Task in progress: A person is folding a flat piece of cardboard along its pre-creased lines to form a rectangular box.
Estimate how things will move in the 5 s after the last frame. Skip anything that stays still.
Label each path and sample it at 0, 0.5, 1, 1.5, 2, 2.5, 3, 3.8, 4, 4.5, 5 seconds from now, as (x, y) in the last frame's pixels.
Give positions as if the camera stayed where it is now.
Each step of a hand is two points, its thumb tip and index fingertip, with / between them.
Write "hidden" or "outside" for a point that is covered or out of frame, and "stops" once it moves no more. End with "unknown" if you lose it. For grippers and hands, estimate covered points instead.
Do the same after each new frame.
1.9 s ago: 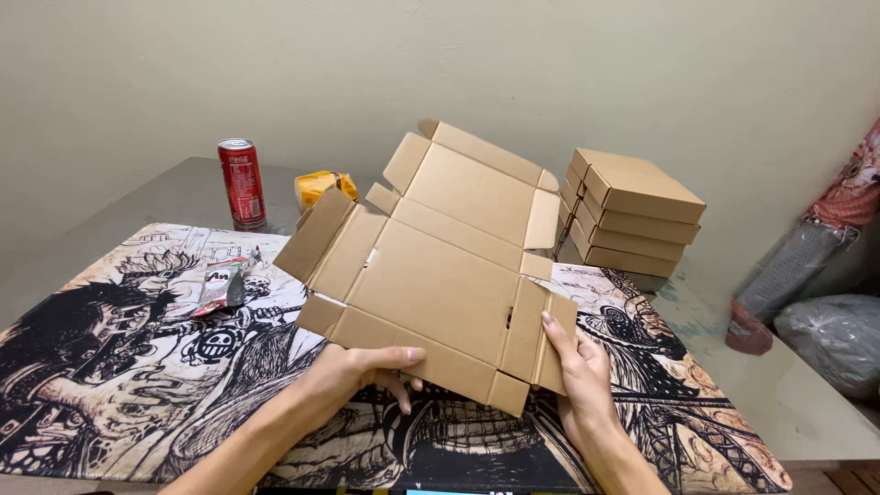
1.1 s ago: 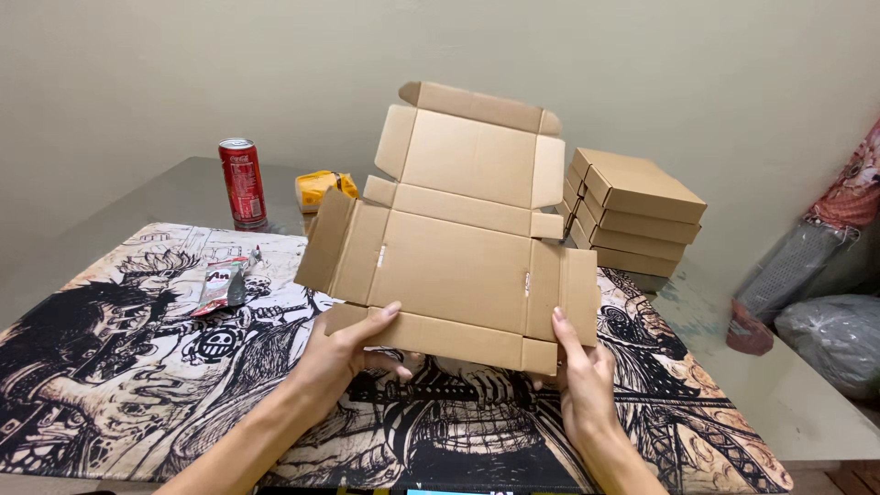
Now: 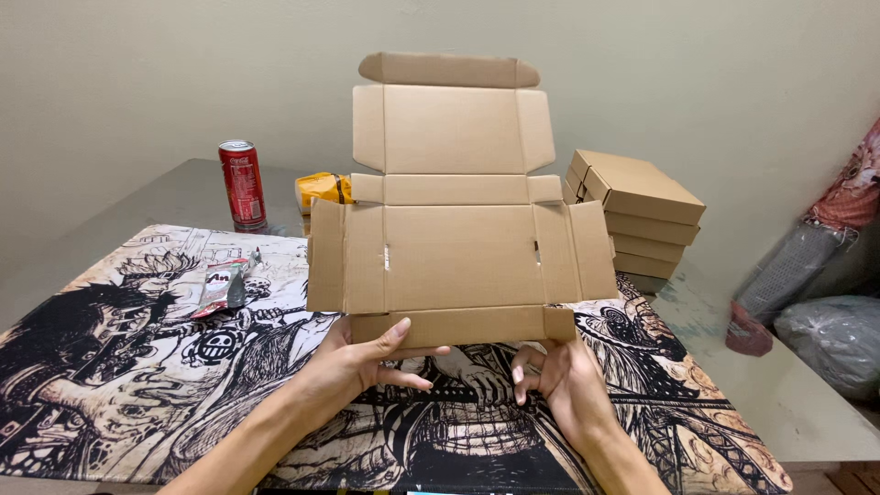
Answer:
flat brown cardboard box blank: (458, 208) (462, 214) (460, 218) (468, 225) (467, 231) (468, 234) (455, 243) (458, 249) (464, 226) (457, 203) (469, 201)
left hand: (408, 325)/(403, 281) (407, 324)/(400, 281) (405, 324)/(394, 286) (408, 325)/(406, 297) (412, 325)/(413, 322) (392, 312)/(437, 314) (410, 321)/(410, 324) (404, 317)/(384, 335) (413, 300)/(418, 289) (413, 264)/(418, 261) (431, 262)/(425, 261)
right hand: (560, 325)/(536, 323) (567, 313)/(527, 322) (570, 314)/(528, 319) (545, 325)/(523, 337) (540, 331)/(541, 348) (548, 330)/(551, 336) (533, 334)/(522, 326) (545, 320)/(553, 298) (546, 286)/(554, 284) (549, 247)/(533, 241) (517, 253)/(523, 238)

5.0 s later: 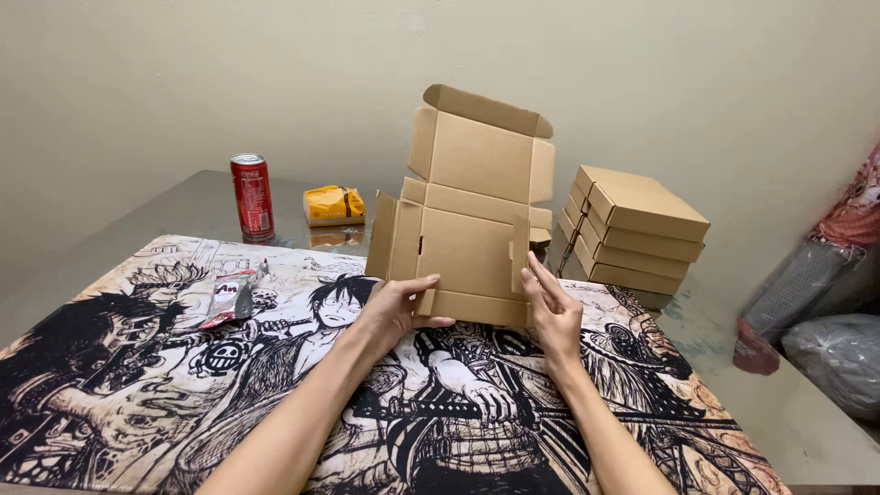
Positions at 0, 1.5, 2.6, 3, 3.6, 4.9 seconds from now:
flat brown cardboard box blank: (476, 219) (487, 222) (489, 232) (489, 234) (489, 231) (483, 248)
left hand: (437, 279)/(431, 277) (441, 287)/(431, 275) (448, 257)/(427, 249) (450, 263)/(425, 254) (441, 276)/(427, 246) (451, 284)/(429, 266)
right hand: (523, 272)/(529, 256) (525, 277)/(539, 267) (567, 276)/(557, 292) (566, 274)/(556, 289) (567, 272)/(555, 287) (567, 288)/(563, 288)

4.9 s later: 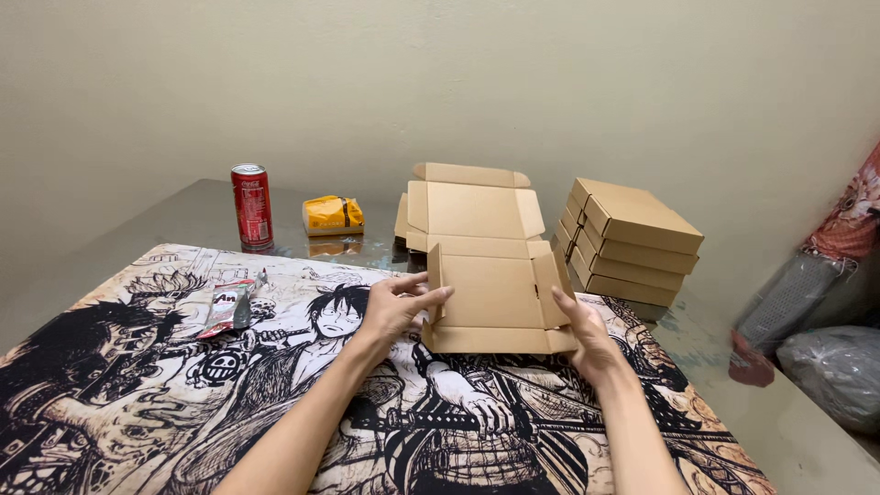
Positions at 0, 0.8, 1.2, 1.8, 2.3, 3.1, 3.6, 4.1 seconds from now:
flat brown cardboard box blank: (483, 257) (491, 270) (482, 275) (487, 287) (484, 284) (477, 289) (484, 288) (486, 292)
left hand: (451, 293)/(428, 275) (442, 295)/(437, 287) (442, 295)/(435, 294) (447, 293)/(436, 298) (441, 289)/(429, 294) (436, 295)/(428, 297) (440, 294)/(431, 293) (435, 298)/(427, 272)
right hand: (565, 297)/(560, 298) (549, 303)/(552, 300) (556, 291)/(554, 284) (562, 293)/(568, 278) (566, 285)/(564, 275) (541, 290)/(532, 268) (563, 287)/(550, 274) (562, 289)/(550, 273)

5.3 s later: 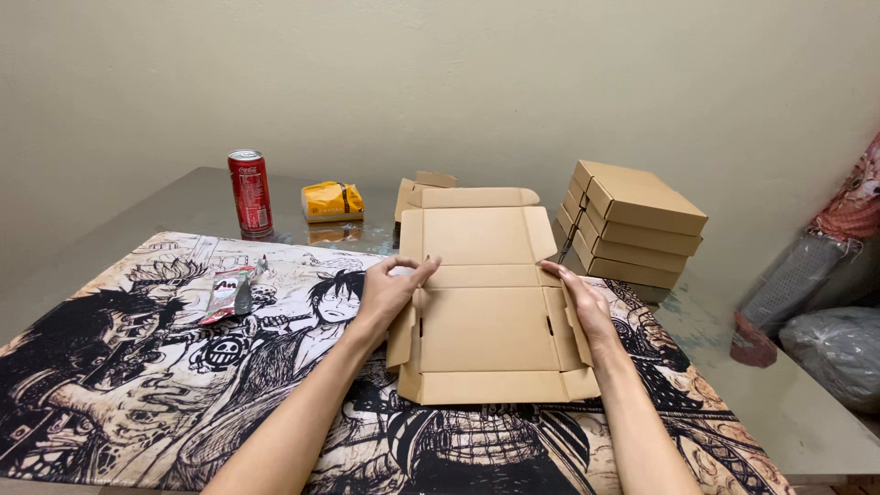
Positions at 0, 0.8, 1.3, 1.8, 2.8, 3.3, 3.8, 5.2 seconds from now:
flat brown cardboard box blank: (483, 287) (488, 291) (488, 301) (482, 301) (478, 305) (471, 323) (482, 342) (479, 351)
left hand: (439, 264)/(426, 267) (435, 277)/(432, 273) (440, 284)/(437, 276) (434, 275)/(432, 269) (392, 237)/(416, 259) (414, 259)/(417, 266) (430, 268)/(428, 281) (420, 262)/(410, 278)
right hand: (562, 268)/(545, 260) (590, 258)/(562, 254) (559, 264)/(535, 259) (562, 268)/(540, 257) (563, 252)/(534, 260) (569, 257)/(538, 259) (549, 285)/(549, 265) (544, 292)/(546, 269)

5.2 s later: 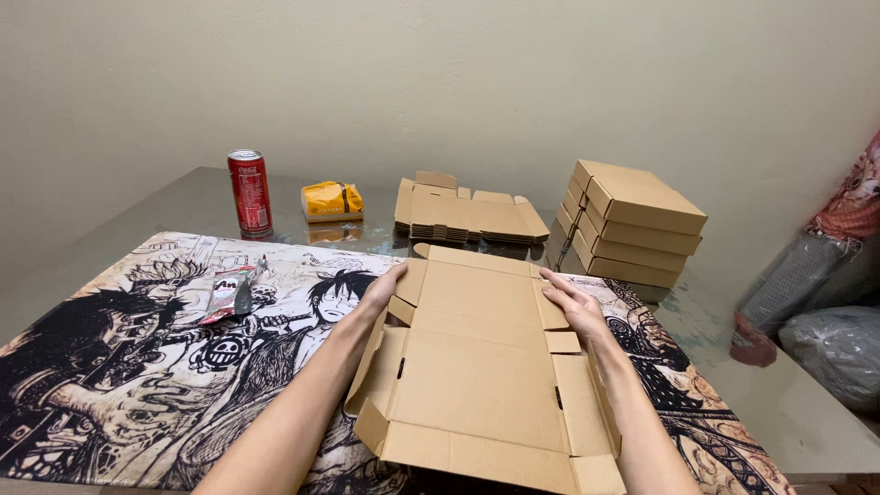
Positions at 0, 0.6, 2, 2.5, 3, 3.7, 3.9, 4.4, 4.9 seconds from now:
left hand: (419, 261)/(409, 277) (410, 273)/(410, 267) (420, 288)/(426, 257) (419, 285)/(414, 265) (414, 288)/(408, 275) (414, 285)/(409, 266) stops

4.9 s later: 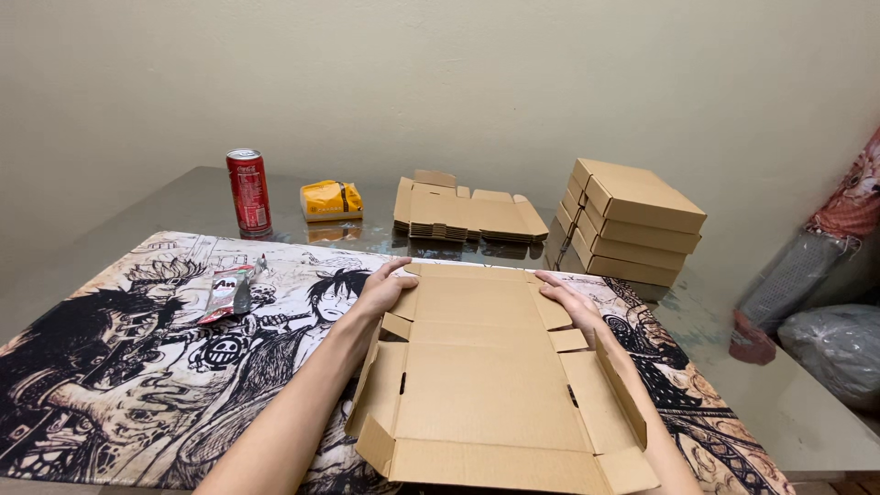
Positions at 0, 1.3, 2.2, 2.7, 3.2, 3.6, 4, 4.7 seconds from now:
flat brown cardboard box blank: (483, 346) (480, 355) (480, 357) (481, 359) (479, 358) (474, 344) (463, 333) (473, 321)
left hand: (413, 281)/(406, 258) (420, 288)/(419, 268) (419, 290)/(420, 270) (419, 289)/(421, 270) (420, 287)/(420, 269) (403, 279)/(399, 260) (383, 269)/(380, 245) (423, 265)/(431, 255)
right hand: (545, 282)/(545, 264) (542, 295)/(540, 275) (541, 297)/(543, 276) (538, 296)/(539, 275) (534, 289)/(539, 275) (556, 271)/(547, 269) (560, 272)/(552, 269) (482, 328)/(475, 309)

